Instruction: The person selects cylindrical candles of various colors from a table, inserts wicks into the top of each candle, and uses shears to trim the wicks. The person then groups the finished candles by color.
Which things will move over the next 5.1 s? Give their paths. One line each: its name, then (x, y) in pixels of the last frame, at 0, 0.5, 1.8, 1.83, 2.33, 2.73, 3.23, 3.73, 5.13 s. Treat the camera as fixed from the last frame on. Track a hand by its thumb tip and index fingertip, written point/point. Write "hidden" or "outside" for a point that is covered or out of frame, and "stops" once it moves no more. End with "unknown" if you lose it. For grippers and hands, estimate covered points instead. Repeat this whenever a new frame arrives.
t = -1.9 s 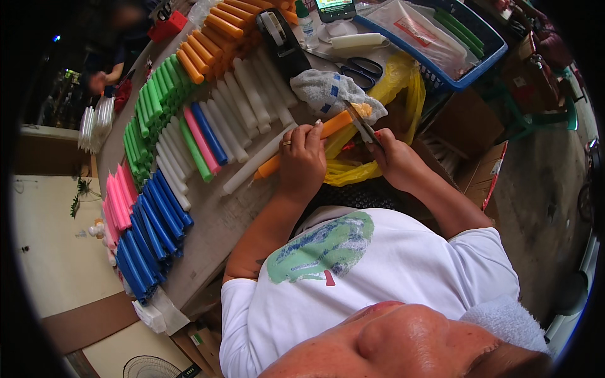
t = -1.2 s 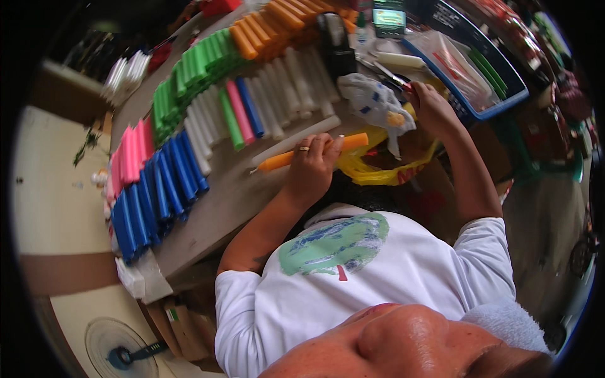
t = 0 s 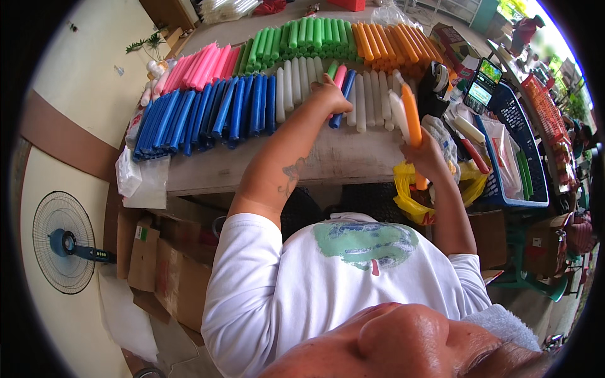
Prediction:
orange candle: (414, 128) (376, 104) (370, 120) (370, 120) (358, 104) (388, 105) (372, 126) stops
white candle: (400, 115) (370, 89) (358, 113) (358, 113) (372, 85) hidden hidden hidden hidden
bunch of green, pink and blue candles: (338, 87) (347, 87) (330, 111) (330, 110) (347, 95) (375, 98) (353, 125) stops
left hand: (345, 108)/(320, 76) (347, 128)/(338, 97) (339, 148)/(339, 136) (338, 148)/(338, 136) (352, 135)/(343, 112) (396, 175)/(391, 97) (453, 313)/(504, 278) (416, 317)/(419, 313) (154, 172)/(153, 172)
right hand: (400, 147)/(402, 132) (356, 101)/(361, 92) (341, 138)/(342, 126) (342, 138)/(342, 125) (339, 126)/(344, 103) (367, 126)/(346, 115) (358, 131)/(341, 120) (355, 133)/(338, 125) (366, 129)/(341, 120)

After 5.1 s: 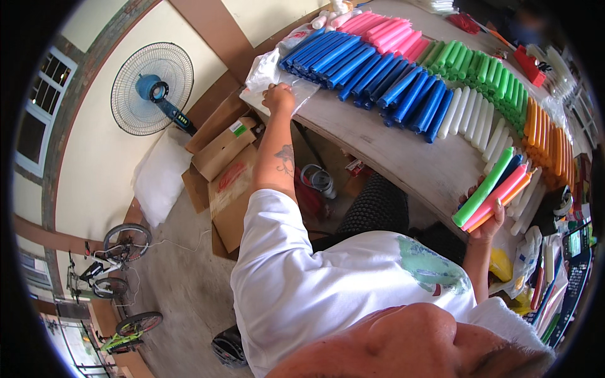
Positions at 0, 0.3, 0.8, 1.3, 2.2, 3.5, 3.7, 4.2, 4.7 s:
orange candle: (503, 200) (501, 199) (503, 204) (509, 222) (505, 220) (504, 218) (504, 219) (497, 206) (483, 197)
bunch of green, pink and blue candles: (491, 192) (489, 190) (488, 194) (496, 210) (492, 208) (490, 207) (489, 206) (480, 197) (464, 193)
clear plastic bag: (297, 94) (297, 92) (400, 62) (443, 147) (463, 156) (482, 133) (480, 131) (492, 125) (525, 154)
left hand: (290, 89)/(288, 88) (288, 80)/(287, 81) (391, 39)/(394, 35) (427, 148)/(450, 119) (462, 168)/(474, 147) (470, 130)/(479, 124) (458, 132)/(466, 131) (478, 137)/(486, 127) (496, 146)/(505, 137)
right hand: (497, 201)/(483, 177) (495, 198)/(483, 175) (494, 206)/(480, 179) (500, 224)/(491, 195) (496, 220)/(487, 195) (494, 219)/(485, 194) (494, 218)/(485, 193) (487, 212)/(467, 184) (473, 210)/(447, 182)

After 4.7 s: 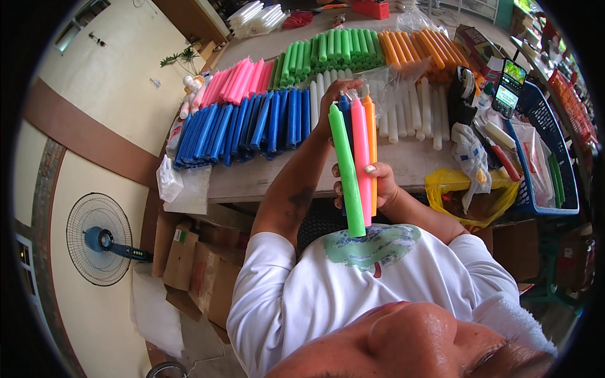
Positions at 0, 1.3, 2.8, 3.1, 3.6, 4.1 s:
orange candle: (372, 151) (278, 204) (312, 198) (309, 200) (306, 201) hidden
white candle: hidden (292, 201) (327, 195) (325, 195) (323, 195) hidden
bunch of green, pink and blue candles: (353, 163) (280, 220) (310, 209) (308, 209) (307, 211) hidden
white cloth with blue patches: (471, 159) (471, 159) (497, 172) (490, 161) (445, 139) (423, 138)
clear plastic bag: (389, 83) (284, 215) (313, 206) (312, 207) (310, 208) hidden
left hand: (359, 102)/(362, 88) (265, 227)/(252, 185) (296, 212)/(295, 181) (294, 215)/(294, 183) (292, 216)/(290, 185) unknown
right hand: (370, 169)/(334, 166) (387, 168)/(384, 149) (501, 178)/(509, 162) (496, 166)/(500, 146) (457, 149)/(445, 133) (434, 142)/(421, 129)

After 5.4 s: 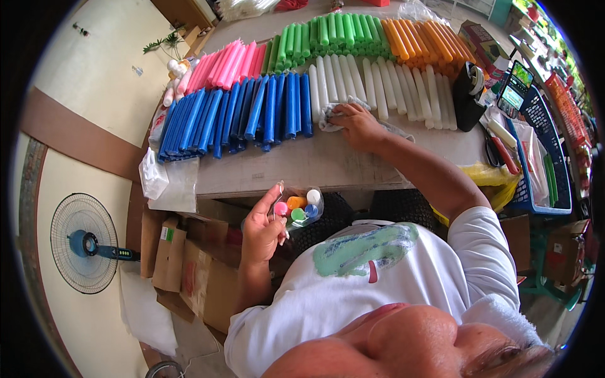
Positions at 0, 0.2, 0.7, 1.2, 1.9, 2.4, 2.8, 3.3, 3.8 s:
orange candle: (295, 203) (295, 205) (284, 211) (296, 201) (304, 204) (298, 204) (271, 211) (269, 215) (253, 210)
white candle: (313, 198) (313, 199) (303, 205) (314, 198) (323, 201) (319, 202) (292, 208) (289, 210) (277, 211)
bunch of green, pink and blue candles: (297, 214) (296, 216) (286, 220) (298, 212) (306, 215) (302, 214) (276, 223) (275, 227) (257, 228)
white cloth with blue patches: (340, 116) (367, 136) (298, 149) (444, 144) (457, 144) (512, 159) (488, 157) stops
clear plastic bag: (301, 210) (300, 211) (289, 216) (300, 207) (308, 210) (304, 209) (276, 216) (274, 221) (257, 217)
left hand: (282, 220)/(278, 187) (282, 222)/(277, 188) (274, 226)/(268, 195) (283, 211)/(278, 184) (290, 215)/(285, 185) (282, 220)/(280, 185) (257, 230)/(249, 191) (255, 232)/(248, 197) (229, 229)/(221, 180)
right hand: (347, 130)/(331, 121) (377, 147)/(361, 143) (297, 175)/(279, 170) (450, 160)/(439, 152) (458, 150)/(452, 139) (518, 124)/(517, 116) (357, 149)/(349, 128) (271, 143)/(254, 136) (281, 161)/(270, 139)

